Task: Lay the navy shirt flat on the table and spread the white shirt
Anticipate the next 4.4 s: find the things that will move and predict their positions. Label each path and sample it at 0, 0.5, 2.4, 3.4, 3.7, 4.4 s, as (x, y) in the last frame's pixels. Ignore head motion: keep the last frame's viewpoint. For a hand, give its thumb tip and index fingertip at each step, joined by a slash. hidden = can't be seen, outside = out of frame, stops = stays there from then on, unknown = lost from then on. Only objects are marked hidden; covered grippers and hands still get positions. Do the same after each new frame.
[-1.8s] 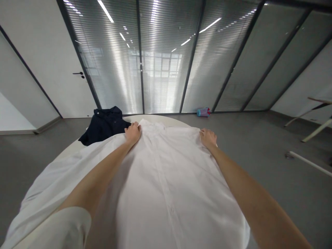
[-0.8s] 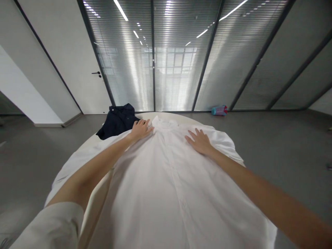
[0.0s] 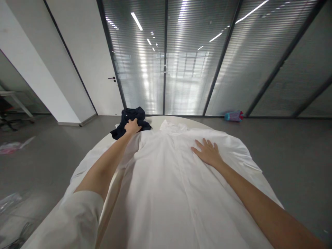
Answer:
navy short-sleeved shirt: (131, 121) (130, 120) (138, 194) outside outside (152, 227)
left hand: (142, 127)/(137, 121) (130, 119)/(126, 117) (76, 144)/(96, 141) outside/(126, 198) (135, 238)/(160, 221) (155, 150)/(167, 140)

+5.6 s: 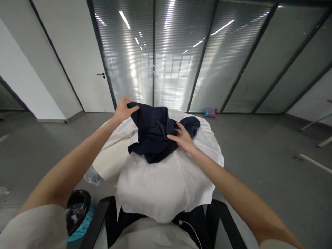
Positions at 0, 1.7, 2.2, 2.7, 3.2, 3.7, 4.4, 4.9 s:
navy short-sleeved shirt: (158, 133) (163, 129) (164, 170) (166, 165) (166, 152) (164, 157) (170, 159) hidden
left hand: (139, 107)/(133, 100) (133, 50)/outside (148, 122)/(145, 120) (159, 122)/(162, 119) (154, 97)/(153, 96) (157, 113)/(155, 111) (179, 125)/(176, 121) (177, 124)/(175, 121)
right hand: (167, 134)/(175, 121) (203, 24)/outside (176, 123)/(172, 116) (178, 118)/(175, 115) (174, 97)/(175, 97) (170, 114)/(172, 113) (196, 128)/(199, 129) unknown

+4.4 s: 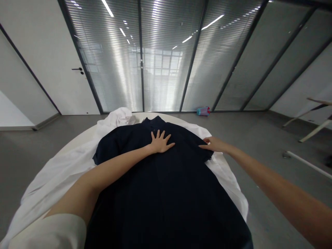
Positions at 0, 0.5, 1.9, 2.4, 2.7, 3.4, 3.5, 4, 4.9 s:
navy short-sleeved shirt: (165, 183) hidden (162, 182) (160, 199) (160, 199) (161, 199) (161, 200) (163, 189) (161, 179)
left hand: (176, 143)/(171, 135) (173, 142)/(170, 135) (96, 138)/(88, 136) (58, 235)/(47, 243) outside outside outside outside (142, 188)/(143, 166)

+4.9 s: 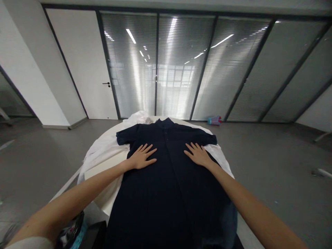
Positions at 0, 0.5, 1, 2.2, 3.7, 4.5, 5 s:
white shirt: (138, 118) (138, 118) (138, 118) (115, 80) (158, 141) (161, 160) (159, 163)
left hand: (156, 160)/(157, 149) (169, 136)/(167, 130) (155, 119)/(153, 115) (110, 91)/(95, 85) (138, 129)/(135, 127) (106, 150)/(106, 146) (81, 136)/(87, 133)
right hand: (184, 151)/(186, 145) (170, 132)/(173, 129) (171, 134)/(175, 131) (156, 143)/(160, 136) (185, 128)/(184, 129) (218, 141)/(212, 142) (253, 139)/(240, 136)

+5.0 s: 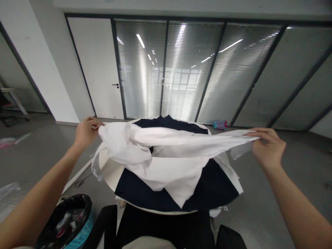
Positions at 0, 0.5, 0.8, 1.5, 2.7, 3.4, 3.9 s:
white shirt: (166, 156) (166, 163) (165, 164) (163, 156) (171, 163) (171, 166) (171, 166)
left hand: (100, 129)/(104, 127) (119, 137)/(122, 136) (126, 162)/(134, 141) (111, 130)/(111, 124) (142, 139)/(140, 142) (136, 145)/(137, 142) (139, 146)/(144, 159)
right hand: (253, 139)/(241, 136) (223, 152)/(217, 152) (188, 165)/(183, 152) (201, 125)/(199, 123) (179, 159)/(175, 152) (190, 156)/(188, 156) (191, 149)/(190, 150)

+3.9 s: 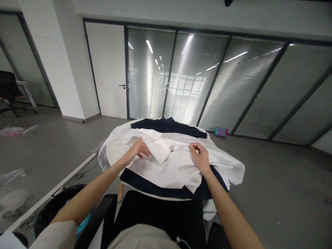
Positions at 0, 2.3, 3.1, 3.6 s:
white shirt: (171, 159) (170, 172) (174, 148) (185, 120)
left hand: (145, 139)/(148, 151) (155, 170)/(157, 166) (170, 169)/(162, 159) (147, 123)/(145, 124)

